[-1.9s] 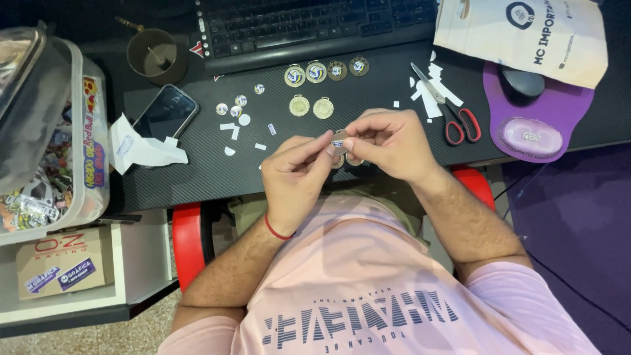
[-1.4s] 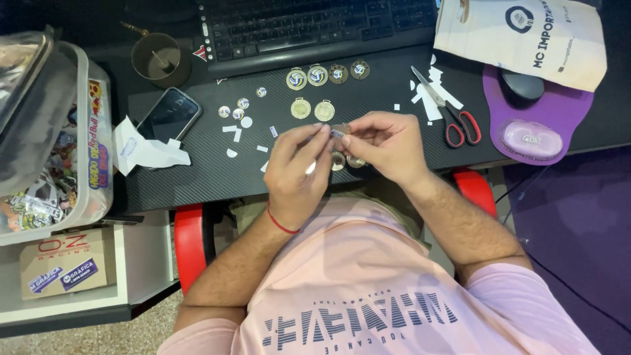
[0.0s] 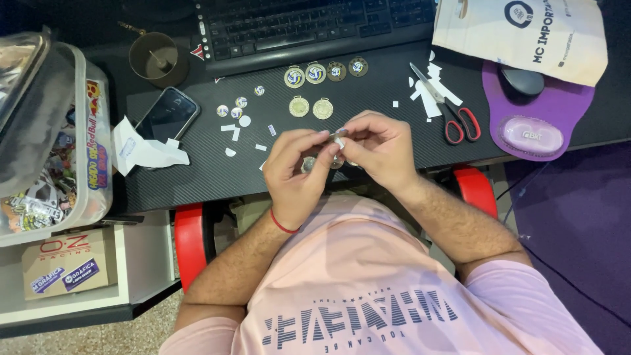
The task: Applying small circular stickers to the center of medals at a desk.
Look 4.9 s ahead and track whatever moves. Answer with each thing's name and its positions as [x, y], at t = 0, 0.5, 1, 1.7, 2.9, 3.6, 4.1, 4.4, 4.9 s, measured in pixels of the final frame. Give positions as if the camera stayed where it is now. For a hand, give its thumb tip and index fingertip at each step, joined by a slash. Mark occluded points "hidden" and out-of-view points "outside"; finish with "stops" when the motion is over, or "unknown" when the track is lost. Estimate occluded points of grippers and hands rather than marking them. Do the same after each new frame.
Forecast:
silver medal: [337, 138] [338, 139] [339, 140] [338, 138] [399, 92] [379, 63] [374, 63] stops
white sticker backing scrap: [339, 143] [340, 145] [342, 145] hidden [398, 132] stops
left hand: [333, 144]/[325, 133] [330, 144]/[328, 132] [330, 145]/[328, 135] [331, 145]/[337, 142] [306, 140]/[311, 138] [306, 130]/[307, 127] [271, 126]/[266, 115] [218, 143]/[215, 135] [221, 119]/[222, 113]
right hand: [338, 140]/[341, 133] [339, 140]/[342, 134] [337, 143]/[340, 137] [341, 144]/[343, 140] [403, 85]/[404, 81] [381, 64]/[380, 61] [381, 74]/[373, 64] [354, 162]/[352, 144] [359, 162]/[356, 142]

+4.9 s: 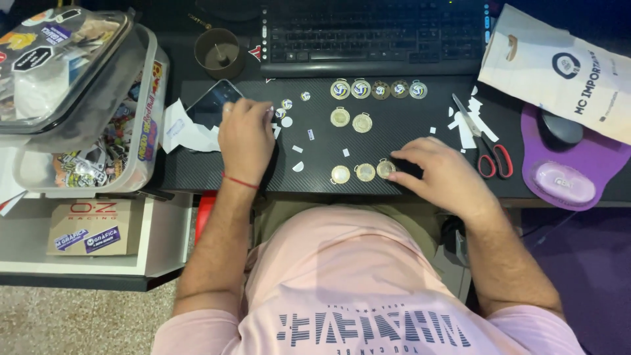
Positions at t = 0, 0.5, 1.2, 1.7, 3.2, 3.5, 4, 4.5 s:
round volleyball sticker: [269, 109] [267, 110] [267, 123] [366, 170] [372, 148] [376, 138] [376, 142] [373, 164]
left hand: [267, 115]/[269, 109] [261, 105]/[261, 108] [278, 113]/[285, 110] [360, 172]/[368, 163] [361, 156]/[374, 148] [367, 142]/[377, 139] [372, 152]/[378, 152] [367, 179]/[370, 175]
right hand: [391, 177]/[391, 158] [474, 148]/[485, 126] [438, 164]/[438, 144] [366, 178]/[361, 168] [370, 156]/[368, 143] [373, 148]/[371, 134] [376, 154]/[370, 140] [412, 164]/[408, 134]

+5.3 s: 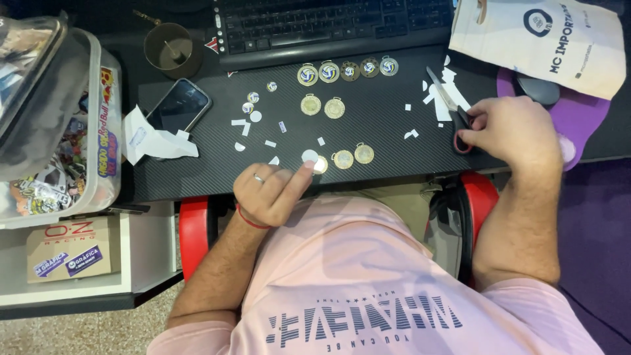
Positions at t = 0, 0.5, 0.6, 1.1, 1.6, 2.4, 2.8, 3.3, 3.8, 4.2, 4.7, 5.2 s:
red-handled scissors: [457, 115] [411, 164] [395, 173] [385, 177] [385, 175] [443, 106] stops
round volleyball sticker: [310, 157] [327, 159] [328, 158] [340, 160] [340, 159] [346, 166] [355, 165] [361, 160] [372, 143] [372, 144] [364, 150] [357, 153]
left hand: [307, 171]/[310, 163] [323, 166]/[327, 166] [325, 169]/[328, 169] [333, 168]/[337, 170] [334, 163]/[338, 168] [345, 171]/[343, 172] [353, 168]/[350, 158] [342, 160]/[341, 131] [343, 168]/[339, 151] [302, 152]/[309, 142] [319, 176]/[314, 160] [319, 172]/[324, 161]
right hand: [463, 136]/[470, 117] [425, 203]/[412, 167] [409, 207]/[403, 176] [400, 208]/[396, 184] [400, 208]/[397, 184] [457, 132]/[459, 104] [388, 157]/[383, 145] [369, 164]/[360, 147] [377, 139]/[375, 135] [378, 142]/[375, 137] [372, 149]/[367, 143] [361, 152]/[358, 146]

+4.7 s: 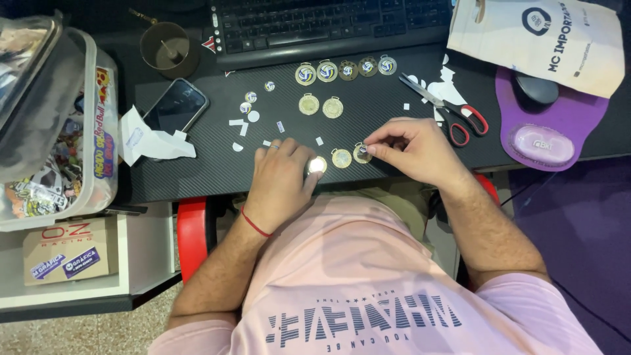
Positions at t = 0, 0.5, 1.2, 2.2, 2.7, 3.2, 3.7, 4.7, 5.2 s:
round volleyball sticker: [364, 149] [357, 152] [348, 143] [336, 149] stops
gold medal: [317, 166] [320, 160] [333, 148] stops
left hand: [318, 175]/[313, 159] [318, 171]/[323, 160] [328, 144]/[328, 133] [330, 150]/[324, 139] stops
right hand: [372, 148]/[367, 143] [361, 152]/[358, 145] [352, 145]/[352, 134] [340, 156]/[338, 130] [343, 155]/[342, 132] stops

